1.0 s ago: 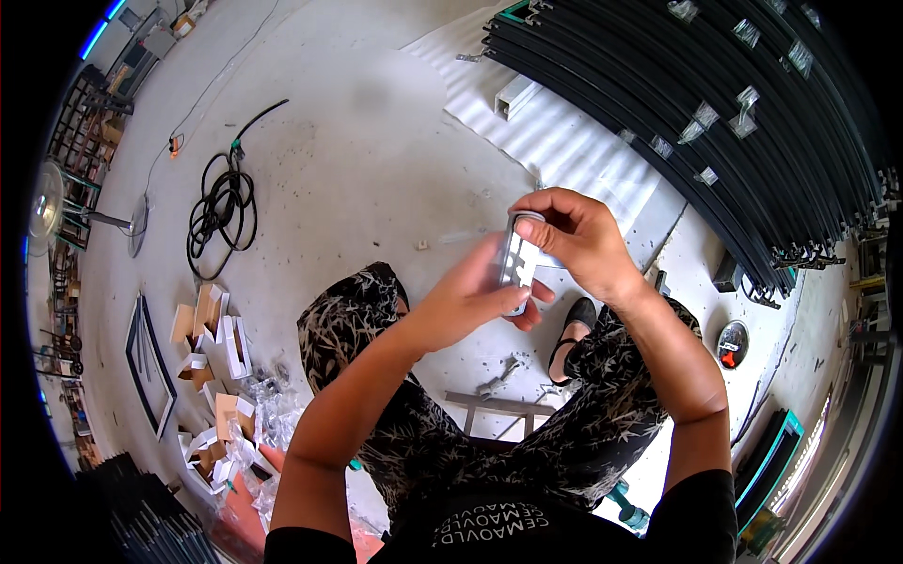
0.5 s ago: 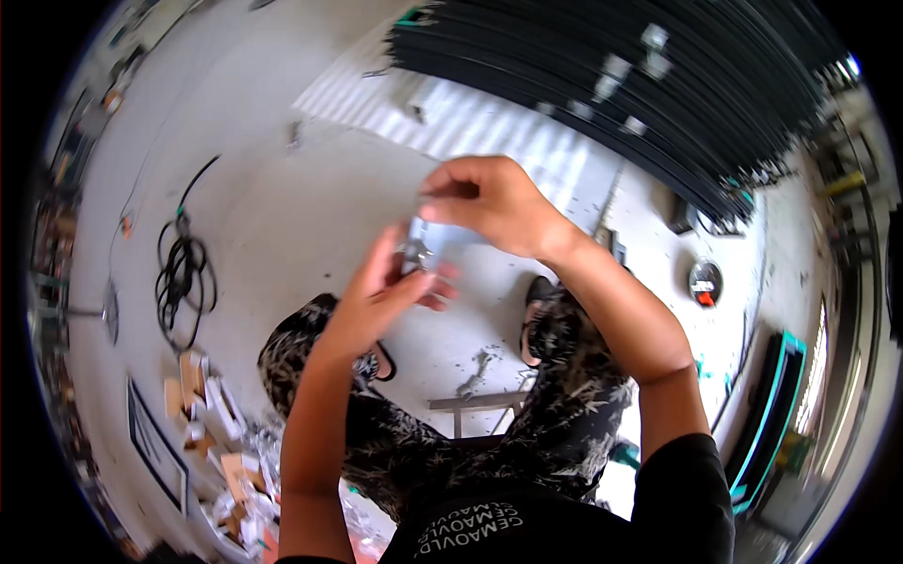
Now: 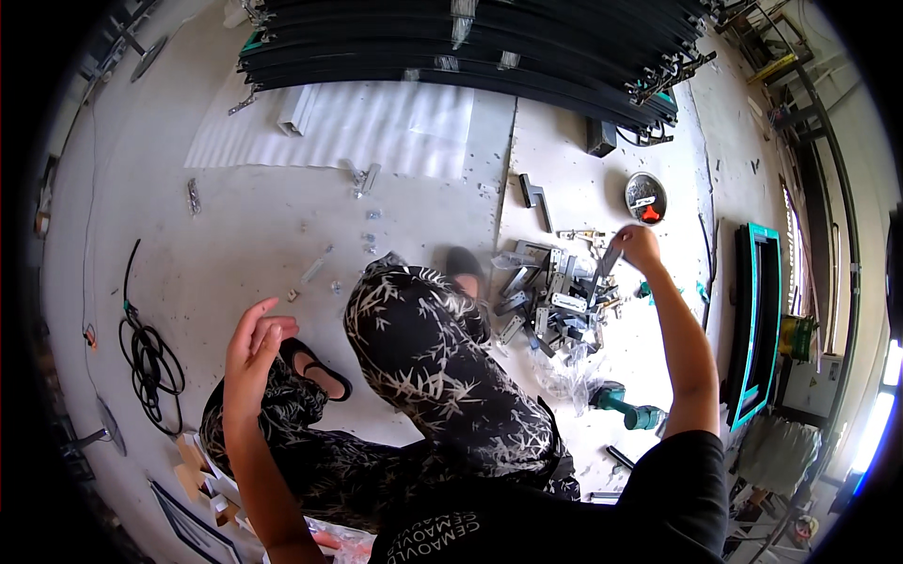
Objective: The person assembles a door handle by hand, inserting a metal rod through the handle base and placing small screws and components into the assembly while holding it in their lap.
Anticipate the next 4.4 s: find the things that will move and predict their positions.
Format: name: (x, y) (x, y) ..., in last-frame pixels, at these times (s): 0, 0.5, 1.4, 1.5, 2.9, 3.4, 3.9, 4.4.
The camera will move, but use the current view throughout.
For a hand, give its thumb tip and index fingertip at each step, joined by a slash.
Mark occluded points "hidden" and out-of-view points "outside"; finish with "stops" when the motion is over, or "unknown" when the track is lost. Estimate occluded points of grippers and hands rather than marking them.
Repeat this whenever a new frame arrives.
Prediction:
grey door handle with silver base: (605, 265) (578, 294) hidden hidden hidden hidden hidden hidden
dark grey lever door handle: (535, 197) (535, 197) (535, 197) (535, 197) (256, 214) (218, 436) (307, 457) (142, 390)
bunch of grey door handles: (525, 258) (525, 258) (516, 252) (503, 225) (461, 216) stops
left hand: (279, 323)/(279, 298) (284, 332)/(284, 323) (307, 329)/(309, 311) (305, 336)/(305, 316) (244, 301)/(253, 230) (200, 452)/(177, 398) (337, 481)/(306, 438) (137, 386)/(147, 361)
right hand: (613, 243)/(617, 239) (578, 286)/(584, 282) (508, 281)/(510, 244) (485, 252)/(498, 217) (363, 253)/(369, 233) (297, 443)/(285, 423) (366, 448)/(379, 427) (308, 224)/(320, 225)

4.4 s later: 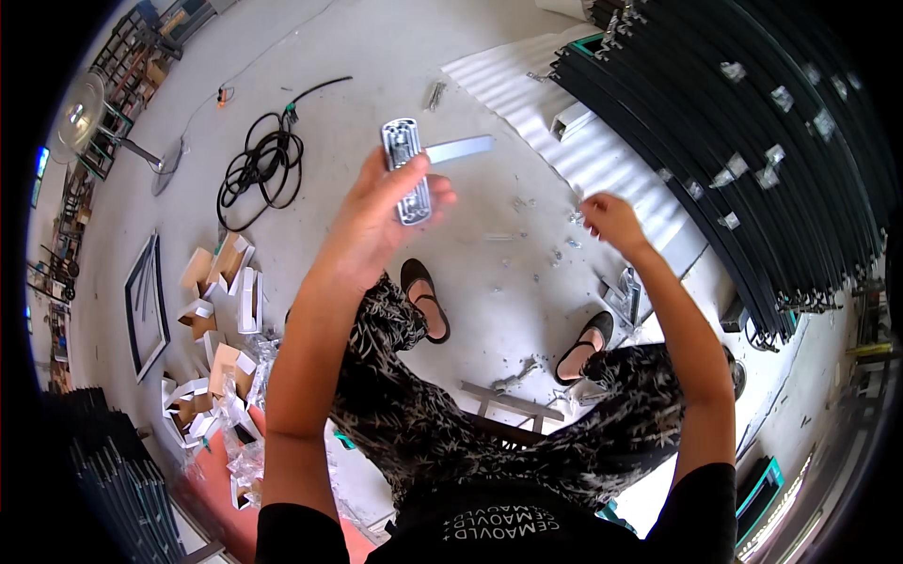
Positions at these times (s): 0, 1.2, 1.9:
dark grey lever door handle: (412, 166) (475, 194) (573, 206)
left hand: (417, 159)/(424, 157) (483, 206)/(479, 194) (586, 241)/(573, 203)
right hand: (581, 213)/(581, 220) (535, 284)/(537, 288) (600, 219)/(581, 227)

